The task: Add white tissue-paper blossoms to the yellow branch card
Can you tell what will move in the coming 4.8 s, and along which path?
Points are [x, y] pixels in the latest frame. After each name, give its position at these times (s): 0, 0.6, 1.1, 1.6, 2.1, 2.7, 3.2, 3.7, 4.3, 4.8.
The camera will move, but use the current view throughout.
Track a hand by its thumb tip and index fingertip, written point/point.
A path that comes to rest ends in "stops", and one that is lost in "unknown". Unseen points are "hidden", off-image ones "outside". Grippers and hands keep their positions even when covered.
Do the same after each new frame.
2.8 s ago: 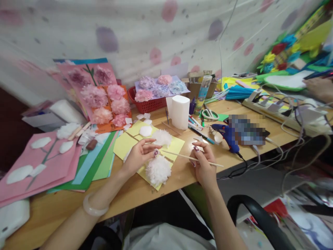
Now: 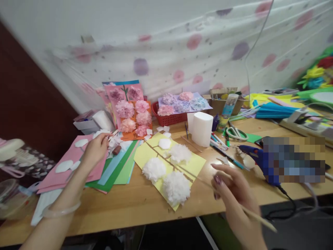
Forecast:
thin wooden stick: [221, 192] [215, 184] [210, 176] [209, 175] [206, 178] [208, 177] [209, 182] [209, 180] [211, 177] [208, 173]
small white tissue square: hidden hidden [138, 142] [173, 158] [173, 161] [173, 161] [174, 166] [175, 163] [176, 159] [185, 158]
left hand: [109, 138]/[114, 136] [121, 148]/[125, 145] [136, 145]/[136, 145] [176, 164]/[176, 163] [175, 163]/[178, 161] [176, 164]/[176, 162] [179, 167]/[176, 166] [178, 165]/[177, 168] [177, 162]/[174, 162] [179, 158]/[178, 160]

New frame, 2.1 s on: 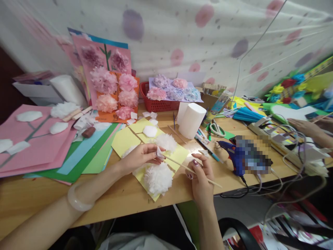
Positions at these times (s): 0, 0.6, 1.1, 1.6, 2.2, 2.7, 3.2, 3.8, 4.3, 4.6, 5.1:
thin wooden stick: [190, 171] [193, 170] [193, 175] [193, 173] [195, 170] [193, 167] [194, 167] [189, 165] [195, 165] [202, 163] [204, 164]
small white tissue square: [160, 153] [160, 153] [161, 158] [162, 155] [163, 150] [173, 150] [172, 149] hidden hidden hidden hidden
left hand: [163, 155]/[165, 152] [163, 156]/[163, 153] [166, 159]/[162, 158] [166, 157]/[163, 160] [164, 154]/[160, 153] [166, 149]/[163, 151] [164, 147]/[163, 149] [155, 152]/[155, 146] [152, 154]/[154, 146] [124, 132]/[127, 123] [71, 141]/[74, 121]
right hand: [194, 161]/[193, 157] [198, 162]/[197, 159] [197, 164]/[195, 160] [197, 163]/[195, 160] [198, 160]/[196, 159] [198, 156]/[190, 158] [198, 157]/[191, 159] [192, 158]/[191, 155] [197, 154]/[198, 149] [205, 159]/[208, 155] unknown

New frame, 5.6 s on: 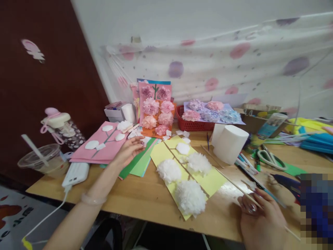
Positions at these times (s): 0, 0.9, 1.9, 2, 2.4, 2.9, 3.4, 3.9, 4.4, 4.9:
thin wooden stick: [251, 199] [238, 198] [239, 202] [238, 201] [238, 201] [240, 202] [240, 201] [245, 201] [236, 195] [241, 200]
small white tissue square: [145, 141] [197, 173] [198, 179] [198, 179] [200, 178] [200, 176] [199, 176] [196, 169] [196, 171] [198, 167]
left hand: [143, 146]/[143, 139] [201, 179]/[201, 177] [201, 183]/[202, 179] [201, 182]/[202, 179] [201, 179]/[202, 174] [204, 177]/[197, 174] [204, 179]/[199, 177] [200, 170]/[194, 168] [200, 175]/[191, 170] [196, 170]/[194, 169]
right hand: [250, 192]/[254, 192] [242, 189]/[244, 190] [241, 190]/[242, 188] [241, 190]/[241, 188] [241, 190]/[242, 188] [247, 192]/[246, 189] [245, 190]/[245, 188] [249, 192]/[249, 189] [243, 183]/[236, 184] [245, 186]/[240, 186]

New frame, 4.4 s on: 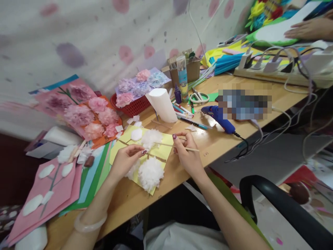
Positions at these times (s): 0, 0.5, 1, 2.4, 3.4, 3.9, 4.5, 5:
thin wooden stick: [176, 147] [180, 148] [174, 149] hidden hidden hidden [144, 161] [185, 136]
small white tissue square: [146, 149] [151, 143] hidden hidden hidden hidden hidden hidden
small white tissue square: hidden hidden hidden hidden hidden hidden [82, 162] [91, 165]
small white tissue square: hidden hidden hidden hidden hidden hidden [88, 166] [100, 166]
left hand: [148, 151]/[144, 151] [149, 146]/[150, 146] [148, 148]/[146, 141] [112, 151]/[116, 146] [79, 167]/[76, 161] [82, 164]/[76, 158] [82, 167]/[77, 159] [93, 170]/[91, 161]

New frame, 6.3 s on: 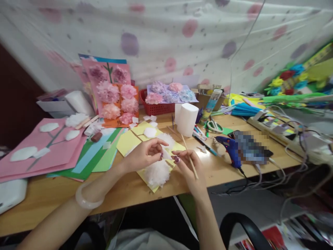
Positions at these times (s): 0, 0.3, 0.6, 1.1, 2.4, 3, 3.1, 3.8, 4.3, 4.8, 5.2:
thin wooden stick: [189, 155] [192, 159] [191, 161] [189, 166] [193, 165] [195, 166] [196, 166] [191, 166] [188, 165] [188, 167] [196, 172]
small white tissue square: [166, 154] [172, 159] [172, 157] [171, 161] [169, 147] hidden hidden hidden hidden hidden hidden
left hand: [162, 156]/[167, 147] [171, 160]/[173, 149] [172, 158]/[171, 157] [166, 159]/[172, 159] [169, 146]/[166, 145] [166, 147]/[168, 148] [166, 147]/[168, 148] [157, 140]/[160, 138] [147, 149]/[151, 142] [148, 152]/[150, 143] [148, 152]/[151, 144]
right hand: [178, 157]/[181, 158] [178, 159]/[185, 161] [177, 159]/[184, 164] [175, 166]/[182, 169] [195, 154]/[184, 163] [199, 155]/[186, 163] [200, 156]/[187, 164] [192, 155]/[182, 164] [189, 154]/[179, 162] [190, 156]/[181, 164] [197, 157]/[185, 166]

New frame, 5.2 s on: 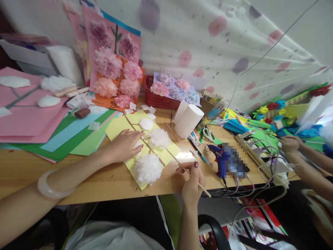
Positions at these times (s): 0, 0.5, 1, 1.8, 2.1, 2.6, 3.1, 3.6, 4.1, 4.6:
thin wooden stick: [190, 176] [178, 165] [179, 164] [182, 164] [180, 163] [182, 164] [180, 162] [186, 168] [188, 165] [188, 165]
left hand: [142, 145]/[146, 136] [141, 145]/[144, 135] [141, 145]/[143, 134] [140, 145]/[143, 135] [140, 145]/[144, 135] [140, 145]/[143, 135] [139, 145]/[144, 135] [140, 145]/[144, 134] [113, 119]/[117, 120] [97, 123]/[92, 125]
right hand: [195, 162]/[179, 167] [183, 155]/[171, 160] [183, 154]/[172, 160] [186, 153]/[174, 160] [185, 152]/[174, 159] [186, 153]/[174, 160] [184, 152]/[173, 158] [191, 158]/[177, 164] [191, 155]/[185, 162] [188, 154]/[183, 161]

